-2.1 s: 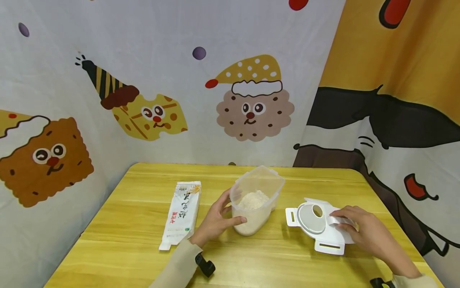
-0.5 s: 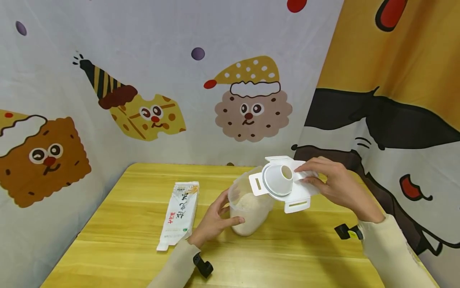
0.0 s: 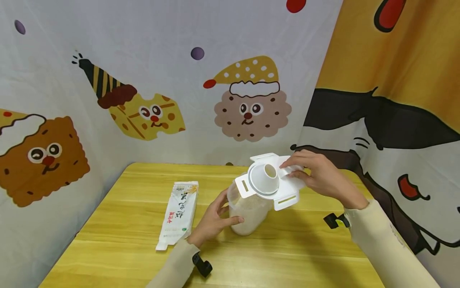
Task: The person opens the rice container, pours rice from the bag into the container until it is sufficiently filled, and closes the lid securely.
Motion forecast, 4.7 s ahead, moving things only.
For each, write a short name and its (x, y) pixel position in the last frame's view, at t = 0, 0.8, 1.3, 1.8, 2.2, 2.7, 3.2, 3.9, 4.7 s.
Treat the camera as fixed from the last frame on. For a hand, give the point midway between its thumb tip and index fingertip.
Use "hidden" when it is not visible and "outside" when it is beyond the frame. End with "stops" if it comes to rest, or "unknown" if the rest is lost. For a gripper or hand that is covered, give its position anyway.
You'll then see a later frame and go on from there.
white container lid with spout: (271, 181) (260, 182) (252, 185) stops
clear plastic rice container: (249, 208) (250, 213) (250, 216) stops
right hand: (289, 174) (272, 173) (261, 175) (258, 177) (258, 177) (257, 176) (258, 176) (260, 180) (263, 192)

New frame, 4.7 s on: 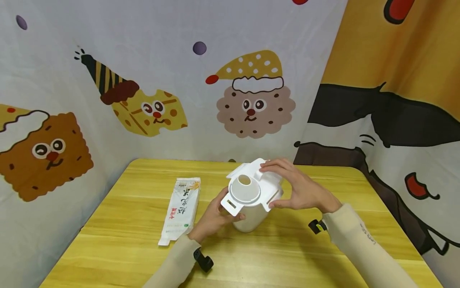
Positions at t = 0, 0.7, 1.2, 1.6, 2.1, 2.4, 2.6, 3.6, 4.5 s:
left hand: (242, 201) (243, 201) (243, 202) (243, 201) (243, 202) (243, 202) (244, 203) (242, 202) (250, 207)

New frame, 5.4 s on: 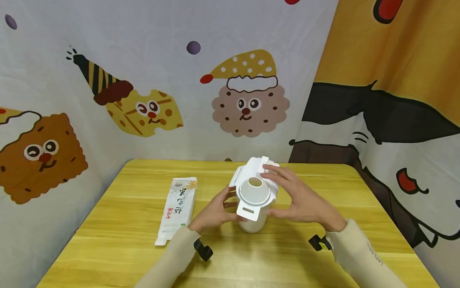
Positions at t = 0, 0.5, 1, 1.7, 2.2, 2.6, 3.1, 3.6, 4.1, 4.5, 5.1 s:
white container lid with spout: (255, 184) (257, 184) (260, 183) (262, 181) stops
clear plastic rice container: (254, 221) (255, 222) (257, 218) (258, 215) (259, 215) (260, 215) (260, 214) (259, 215) (259, 214) (261, 213) (263, 211)
left hand: (245, 201) (248, 201) (254, 201) (253, 195) stops
right hand: (264, 196) (263, 196) (269, 192) (274, 189) (270, 194) (269, 194) (269, 194) (268, 194) (267, 192) (269, 191) (275, 190)

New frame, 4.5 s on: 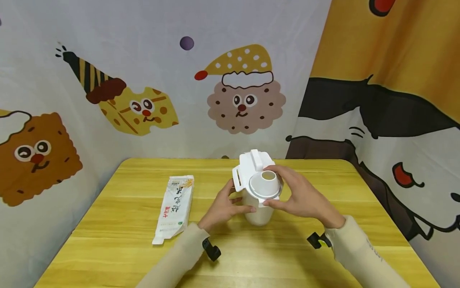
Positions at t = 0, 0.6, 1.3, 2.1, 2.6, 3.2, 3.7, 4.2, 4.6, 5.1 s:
left hand: (251, 192) (252, 192) (246, 179) (245, 185) (245, 180) (247, 184) (250, 186) (246, 187) (243, 183) (245, 182)
right hand: (265, 188) (271, 187) (269, 186) (276, 183) (276, 182) (279, 179) (282, 176) (282, 173) (282, 170) (276, 175)

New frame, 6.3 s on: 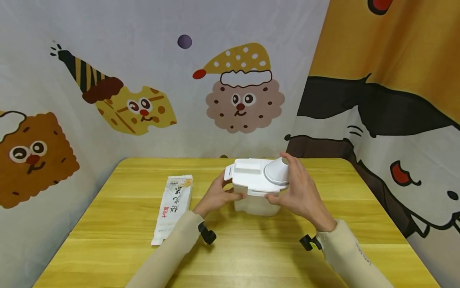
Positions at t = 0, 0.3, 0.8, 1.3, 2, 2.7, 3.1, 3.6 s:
left hand: (244, 182) (244, 181) (244, 181) (244, 183) (246, 192) (235, 178) (236, 180) (237, 181)

